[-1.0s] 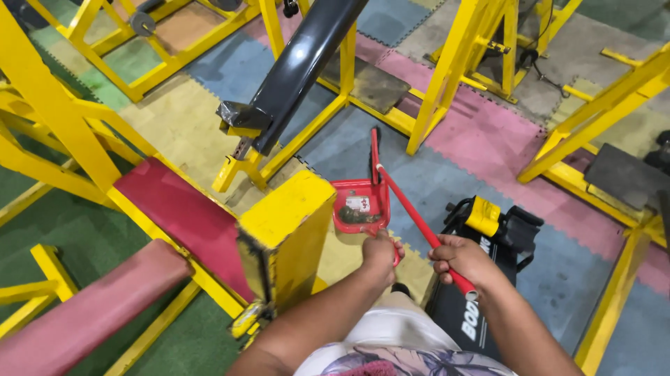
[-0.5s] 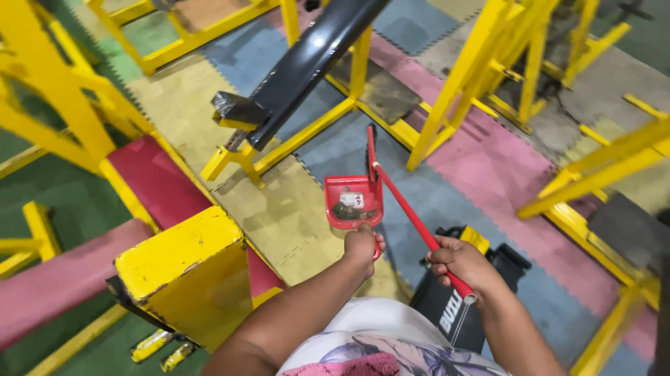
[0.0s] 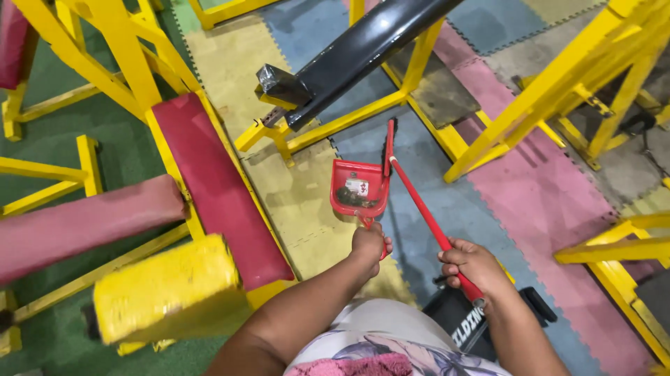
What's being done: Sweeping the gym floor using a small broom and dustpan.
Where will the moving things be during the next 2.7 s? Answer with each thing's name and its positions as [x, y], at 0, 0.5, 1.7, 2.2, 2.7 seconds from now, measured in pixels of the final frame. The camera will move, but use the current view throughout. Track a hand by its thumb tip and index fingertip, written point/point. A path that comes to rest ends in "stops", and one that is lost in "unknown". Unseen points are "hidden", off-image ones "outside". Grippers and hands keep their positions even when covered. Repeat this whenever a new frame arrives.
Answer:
red long-handled dustpan: [359, 190] [348, 175] [365, 161] [362, 164] [354, 164]
small red broom: [418, 201] [405, 167] [428, 148] [425, 120] [397, 168]
left hand: [378, 223]/[381, 230] [358, 198]/[360, 203] [377, 187]/[381, 191] [371, 184]/[375, 192] [367, 182]/[372, 187]
right hand: [444, 253]/[440, 240] [424, 204]/[420, 199] [453, 183]/[452, 183] [472, 133]/[468, 133] [439, 189]/[431, 180]

